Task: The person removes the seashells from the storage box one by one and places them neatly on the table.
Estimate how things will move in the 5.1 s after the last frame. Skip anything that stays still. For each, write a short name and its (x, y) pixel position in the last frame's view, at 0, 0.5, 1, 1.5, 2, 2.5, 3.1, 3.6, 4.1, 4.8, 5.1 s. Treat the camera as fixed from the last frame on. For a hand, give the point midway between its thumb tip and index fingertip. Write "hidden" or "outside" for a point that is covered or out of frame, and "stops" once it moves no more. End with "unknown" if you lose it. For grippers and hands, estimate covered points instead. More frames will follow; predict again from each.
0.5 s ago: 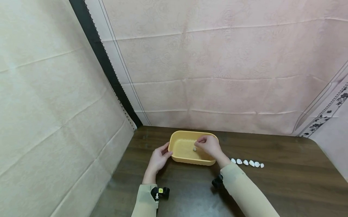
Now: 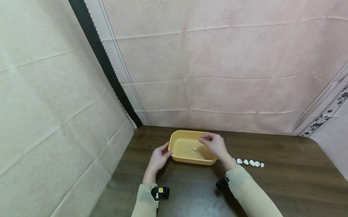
small white pointed seashell: (199, 140) (211, 142) (229, 149) (248, 157) (266, 164) stops
right hand: (199, 139) (210, 140) (233, 145) (261, 159) (266, 164) (265, 164) (266, 166) (267, 166) (266, 165) (247, 154) (226, 149)

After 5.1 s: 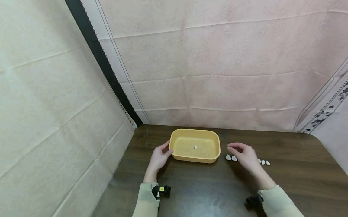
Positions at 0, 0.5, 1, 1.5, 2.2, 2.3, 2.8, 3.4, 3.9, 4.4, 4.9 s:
small white rounded seashell: (195, 147) (195, 147) (195, 147) (195, 147) (196, 147) (196, 147) (195, 146) (204, 146) (230, 147) (264, 156) (274, 162)
right hand: (227, 147) (201, 146) (195, 145) (193, 147) (194, 148) (194, 148) (193, 147) (202, 147) (228, 148) (261, 155) (272, 163)

